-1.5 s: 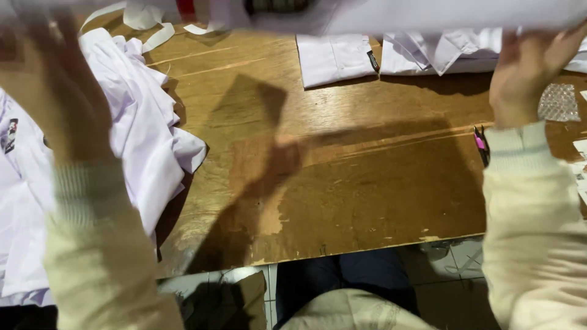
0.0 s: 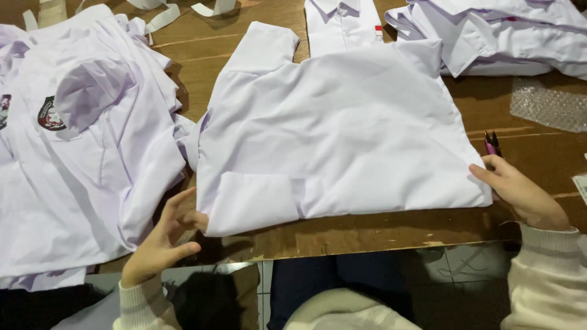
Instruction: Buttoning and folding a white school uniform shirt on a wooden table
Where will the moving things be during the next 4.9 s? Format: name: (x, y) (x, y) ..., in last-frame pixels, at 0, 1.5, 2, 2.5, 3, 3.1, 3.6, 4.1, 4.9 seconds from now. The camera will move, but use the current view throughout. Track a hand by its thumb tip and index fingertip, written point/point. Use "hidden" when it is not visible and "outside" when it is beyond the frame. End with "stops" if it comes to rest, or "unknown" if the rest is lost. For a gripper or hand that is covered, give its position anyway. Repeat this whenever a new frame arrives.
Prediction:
white short-sleeved school shirt: (335, 139) (330, 155) (329, 156) (324, 156) (325, 155) (327, 157) (329, 158) (329, 155) (329, 161)
left hand: (200, 246)/(194, 191) (208, 219)/(200, 217) (204, 161)/(190, 150) (181, 148)/(184, 150) (187, 146)/(186, 140) (182, 136)/(179, 139) (204, 117)/(199, 127) (212, 82)/(214, 102) (226, 74)/(215, 81)
right hand: (472, 167)/(469, 171) (476, 200)/(487, 177) (468, 188)/(482, 168) (463, 188)/(476, 166) (464, 190)/(477, 166) (465, 184)/(481, 162) (460, 186)/(474, 178) (439, 61)/(449, 53) (435, 49)/(443, 56)

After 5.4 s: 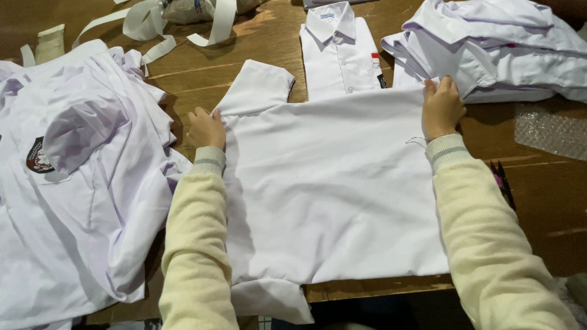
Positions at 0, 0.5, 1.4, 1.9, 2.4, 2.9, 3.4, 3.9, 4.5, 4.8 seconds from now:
left hand: (216, 112)/(207, 116) (289, 109)/(296, 106) (239, 97)/(225, 79) (243, 96)/(243, 82) (247, 104)/(239, 82) (258, 136)/(242, 119) (253, 185)/(231, 163) (254, 187)/(233, 163) (245, 237)/(218, 208) (244, 237)/(218, 207)
right hand: (428, 81)/(440, 86) (439, 78)/(442, 87) (440, 80)/(444, 88) (440, 80)/(444, 88) (426, 86)/(447, 75) (393, 127)/(402, 110) (406, 176)/(422, 152) (411, 176)/(424, 150) (429, 225)/(456, 192) (430, 225)/(455, 192)

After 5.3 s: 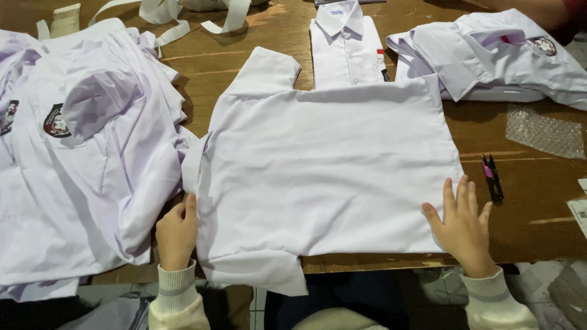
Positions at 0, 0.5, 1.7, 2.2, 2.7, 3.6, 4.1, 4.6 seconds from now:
left hand: (191, 196)/(192, 225) (193, 194)/(194, 204) (204, 129)/(209, 136) (247, 150)/(241, 143) (265, 198)/(254, 164) (292, 255)/(298, 227) (280, 265)/(285, 244) (252, 259)/(255, 241)

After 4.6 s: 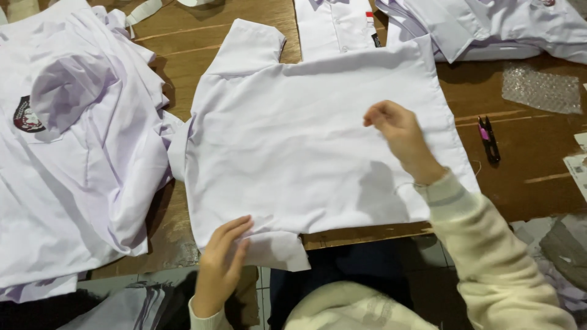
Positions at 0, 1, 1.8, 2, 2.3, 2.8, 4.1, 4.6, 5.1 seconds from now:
white short-sleeved school shirt: (319, 147) (315, 148) (317, 148) (316, 149) (316, 149) (318, 145) (312, 123) stops
left hand: (248, 242)/(250, 224) (186, 238)/(182, 244) (193, 240)/(190, 234) (189, 249)/(196, 240) (187, 256)/(194, 231) (181, 218)/(188, 222) (191, 158)/(191, 166) (217, 191)/(227, 183) (201, 110)/(188, 103)
right hand: (371, 111)/(368, 118) (481, 206)/(484, 209) (471, 204)/(486, 197) (475, 208)/(464, 206) (479, 213)/(466, 196) (479, 182)/(471, 176) (443, 127)/(460, 129) (409, 157)/(407, 129) (409, 158)/(404, 130)

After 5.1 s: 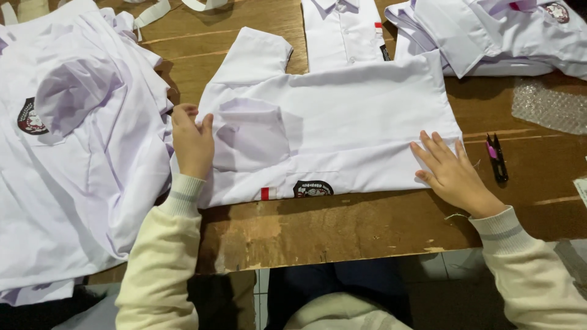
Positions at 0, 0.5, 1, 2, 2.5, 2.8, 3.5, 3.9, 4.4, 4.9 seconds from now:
white short-sleeved school shirt: (321, 133) (321, 133) (320, 136) (322, 144) stops
left hand: (208, 117)/(195, 109) (273, 193)/(269, 162) (250, 206)/(247, 172) (275, 203)/(272, 169) (225, 150)/(222, 139) (244, 136)/(226, 131) (223, 120)/(218, 121) (249, 132)/(249, 129) (244, 126)/(237, 107) (242, 131)/(236, 118)
right hand: (416, 173)/(412, 144) (409, 172)/(412, 139) (432, 194)/(429, 156) (404, 184)/(397, 153) (384, 160)/(383, 136) (292, 134)/(295, 126) (279, 129)/(286, 115) (284, 137)/(284, 117) (281, 131)/(292, 112) (271, 151)/(294, 125)

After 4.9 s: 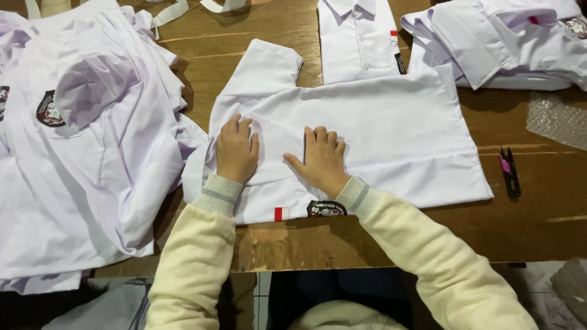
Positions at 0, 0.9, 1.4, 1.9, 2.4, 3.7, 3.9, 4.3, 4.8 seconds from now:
left hand: (255, 135)/(251, 122) (246, 128)/(239, 116) (211, 155)/(226, 148) (233, 179)/(232, 163) (232, 152)/(224, 150) (269, 181)/(261, 156) (279, 189)/(272, 162) (226, 106)/(223, 100) (235, 108)/(225, 100)
right hand: (284, 156)/(307, 131) (291, 150)/(298, 139) (280, 176)/(272, 177) (286, 198)/(274, 198) (274, 201)/(258, 183) (276, 207)/(269, 188) (298, 193)/(291, 170) (413, 88)/(413, 68) (428, 84)/(435, 80)

